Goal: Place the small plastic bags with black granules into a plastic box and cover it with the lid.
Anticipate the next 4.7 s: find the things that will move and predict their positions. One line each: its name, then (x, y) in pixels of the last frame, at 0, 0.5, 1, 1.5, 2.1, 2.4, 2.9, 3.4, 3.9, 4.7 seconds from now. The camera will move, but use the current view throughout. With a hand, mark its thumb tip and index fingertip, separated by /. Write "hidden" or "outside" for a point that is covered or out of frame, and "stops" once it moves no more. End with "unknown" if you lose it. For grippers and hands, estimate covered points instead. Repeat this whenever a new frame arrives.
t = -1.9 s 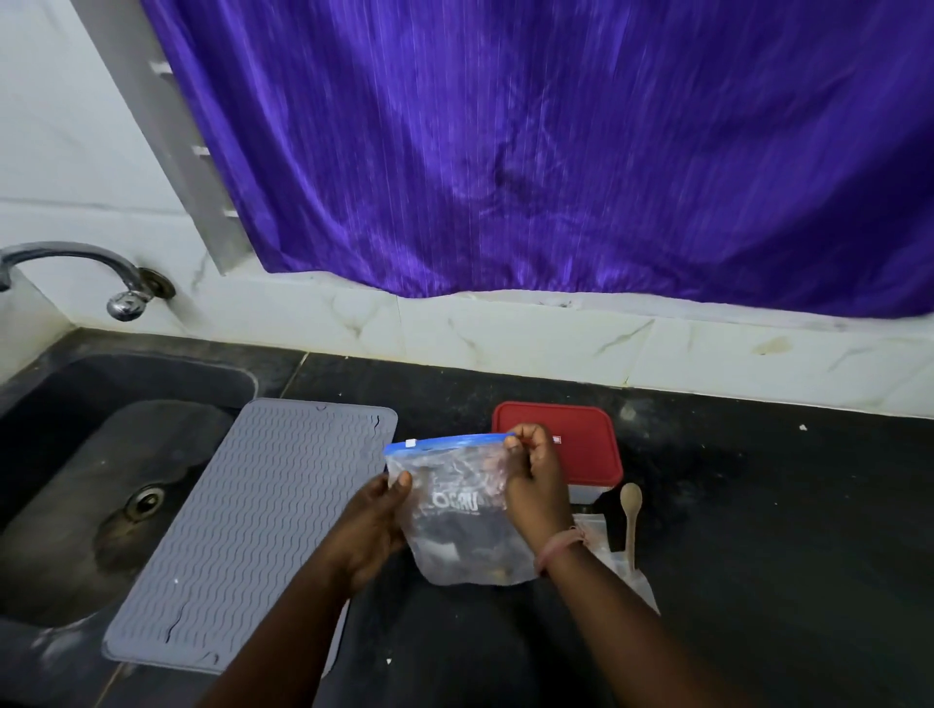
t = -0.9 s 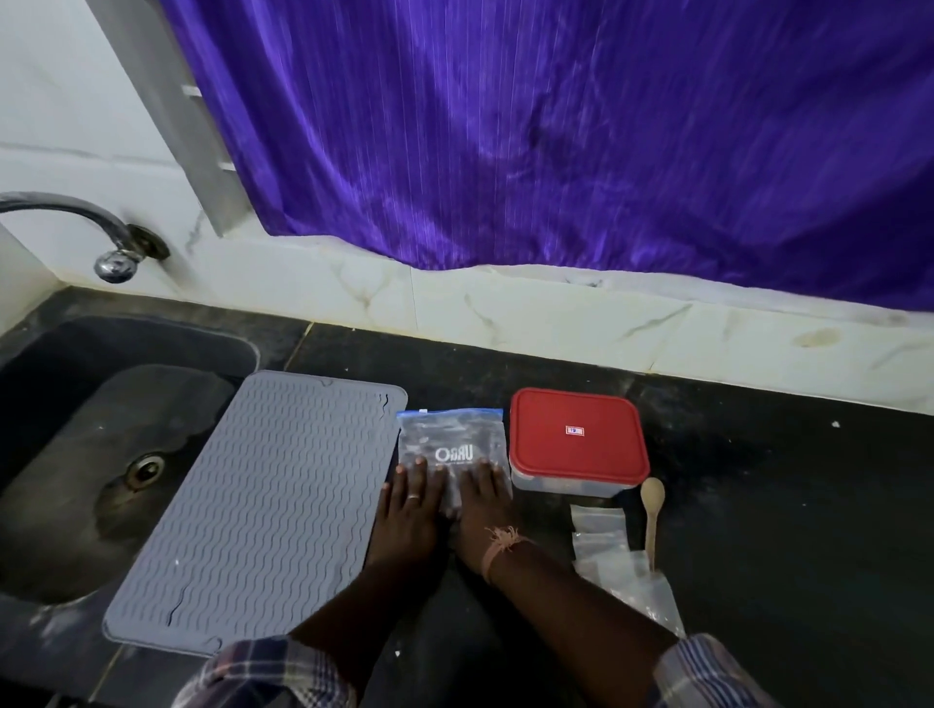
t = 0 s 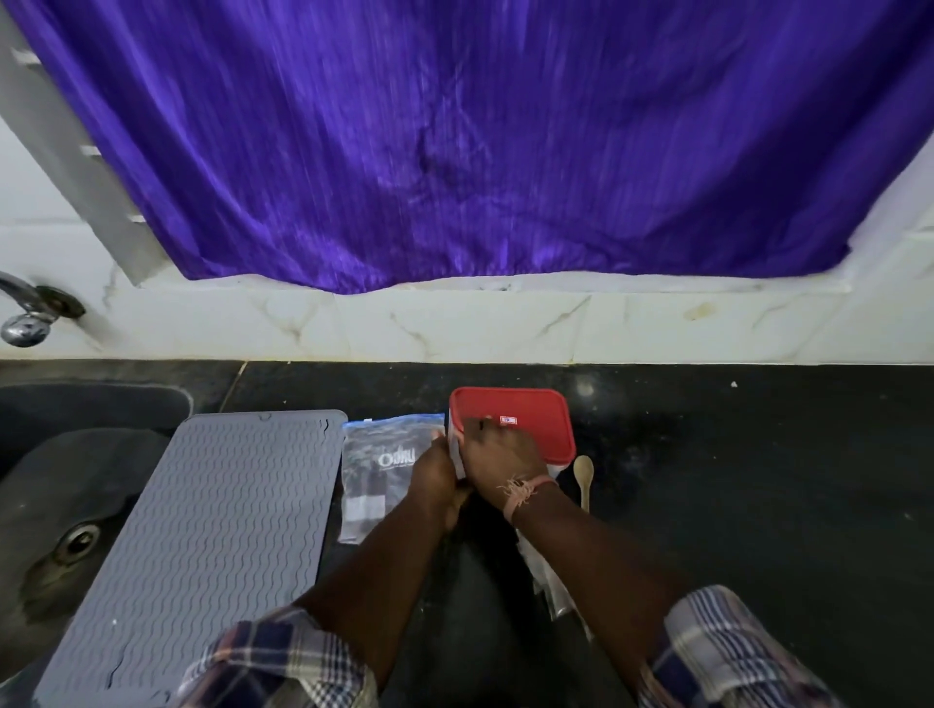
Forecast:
red plastic lid: (514, 423) (645, 397) (622, 442) stops
small bag of black granules: hidden hidden hidden hidden (571, 485) (541, 459) (499, 432) hidden hidden hidden
small bag of black granules: hidden hidden hidden (558, 572) (534, 498) (511, 466) (449, 453) (446, 449) (500, 430) (481, 449)
left hand: (451, 441)/(477, 451) (465, 463)/(460, 457) (476, 483)/(488, 499) (568, 541)/(556, 552) (536, 474)/(539, 477) (506, 444)/(512, 440) (427, 450)/(430, 458) (422, 438)/(430, 447) (461, 408)/(466, 420) (447, 438)/(446, 454)
right hand: (472, 445)/(479, 436) (680, 402)/(679, 407) (647, 462)/(643, 487) (588, 571)/(602, 573) (579, 479)/(576, 478) (549, 447)/(554, 446) (513, 406)/(521, 406) (473, 440)/(485, 443) (531, 431)/(525, 431) (564, 445)/(563, 463)

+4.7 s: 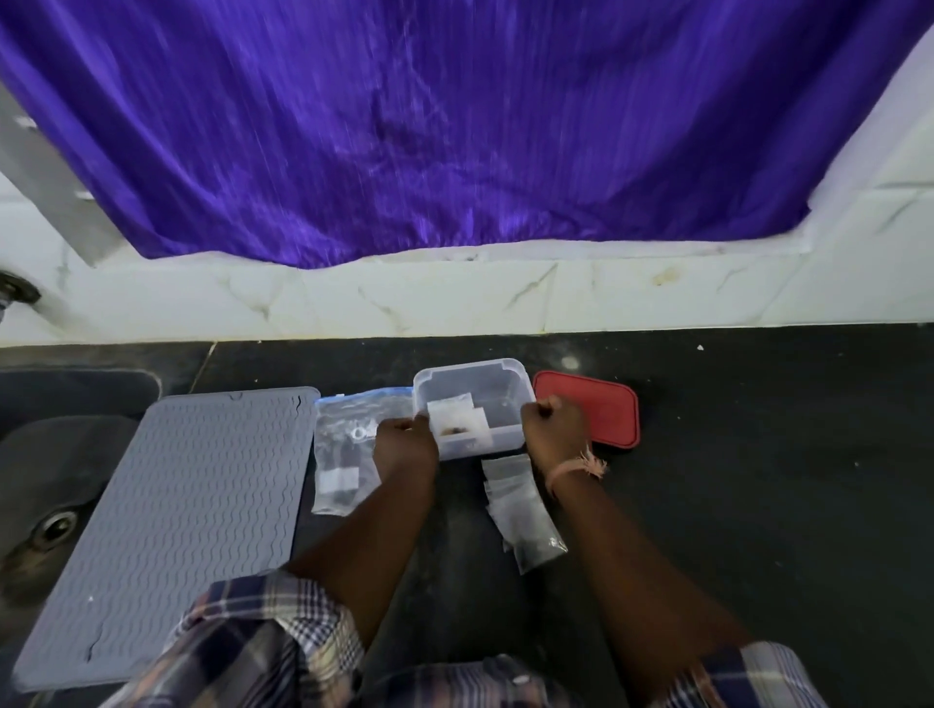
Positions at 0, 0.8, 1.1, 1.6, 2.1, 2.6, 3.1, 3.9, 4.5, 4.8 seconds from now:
small bag of black granules: (530, 530) (528, 522) (525, 438) (484, 393) (482, 404) (480, 415) (494, 412) (494, 412) hidden hidden
small bag of black granules: hidden hidden (520, 510) (520, 510) (520, 510) (520, 510) (504, 507) (526, 390) (496, 416) (484, 426)
left hand: (415, 408)/(416, 424) (504, 530)/(510, 528) (447, 457)/(442, 462) (426, 426)/(406, 419) (428, 438)/(417, 429) (423, 432)/(416, 428) (430, 426)/(424, 434) (433, 425)/(424, 432) (434, 440)/(422, 434) (435, 434)/(425, 431)
right hand: (529, 410)/(529, 427) (552, 503)/(551, 502) (546, 429)/(545, 426) (502, 378)/(503, 375) (486, 379)/(485, 375) (497, 374)/(500, 376) (516, 457)/(528, 454) (509, 393)/(540, 377) (493, 394)/(499, 383) (482, 411)/(489, 401)

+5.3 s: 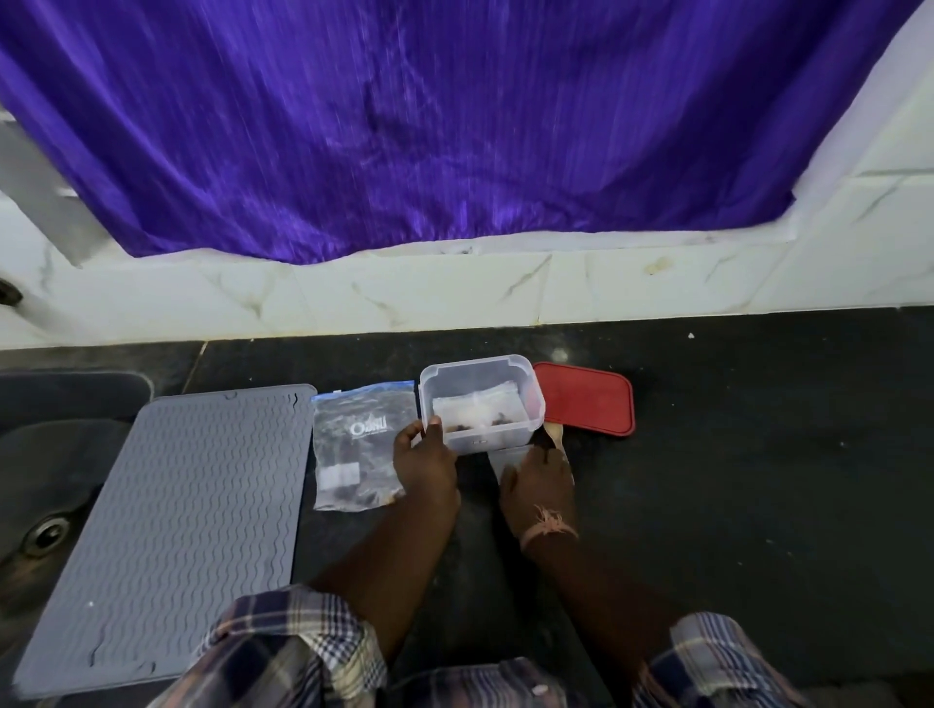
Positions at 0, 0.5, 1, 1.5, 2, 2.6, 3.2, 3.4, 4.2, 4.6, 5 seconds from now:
red plastic lid: (584, 399) (584, 399) (584, 399) (584, 399) (584, 399) (585, 394) (586, 383) (587, 386) (604, 360) (601, 330) (488, 394)
small bag of black granules: (508, 464) (530, 443) (447, 399) (446, 409) (459, 414) (459, 414) (459, 414) (459, 414) (459, 414) (459, 414) hidden
left hand: (434, 420)/(425, 423) (429, 428)/(422, 428) (426, 424)/(416, 406) (426, 428)/(438, 416) (427, 424)/(430, 419) (434, 420)/(425, 420) (434, 420)/(421, 416) (433, 421)/(421, 415) (433, 421)/(423, 417) (432, 419)/(425, 415) (412, 395)/(412, 393)
right hand: (509, 468)/(530, 458) (515, 458)/(551, 428) (442, 394)/(481, 372) (435, 428)/(466, 406) (544, 380)/(548, 383) (564, 419)/(581, 402) (596, 421)/(593, 403) (595, 418)/(587, 412) (626, 358)/(627, 345) (641, 332)/(640, 317) (519, 356)/(503, 352)

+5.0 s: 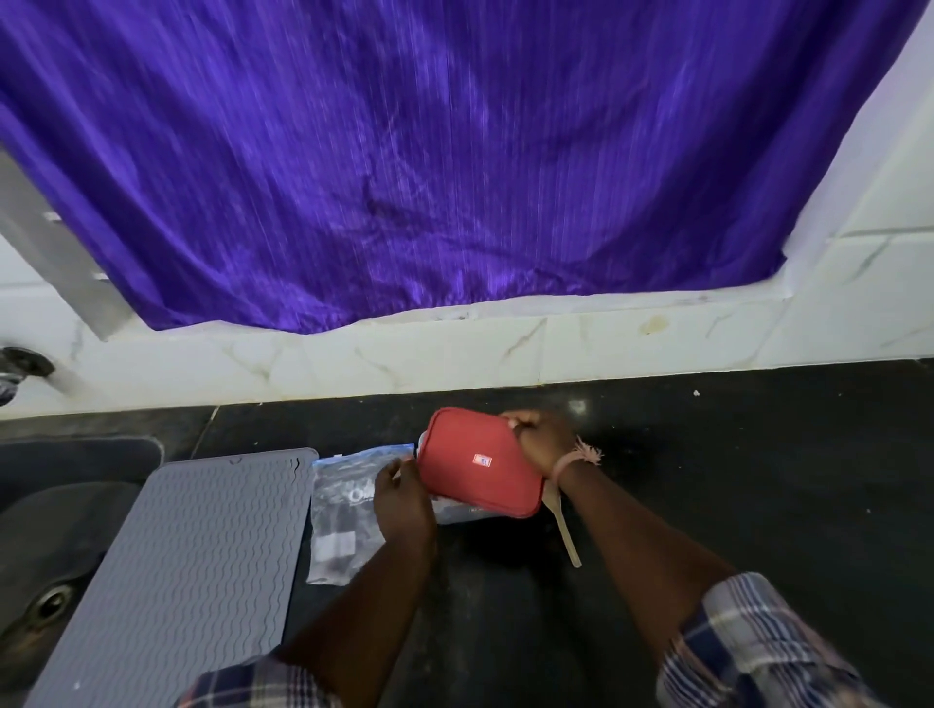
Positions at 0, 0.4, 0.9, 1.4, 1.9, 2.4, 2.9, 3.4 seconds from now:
left hand: (405, 464)/(407, 461) (424, 480)/(430, 470) (422, 477)/(414, 458) (414, 449)/(409, 437) (416, 415)/(423, 463) (417, 420)/(425, 462) (421, 420)/(417, 450) (392, 428)/(408, 465)
right hand: (514, 421)/(498, 418) (516, 426)/(520, 408) (526, 422)/(521, 423) (523, 425)/(514, 418) (527, 411)/(515, 436) (526, 414)/(519, 439) (527, 414)/(523, 440) (570, 449)/(571, 477)

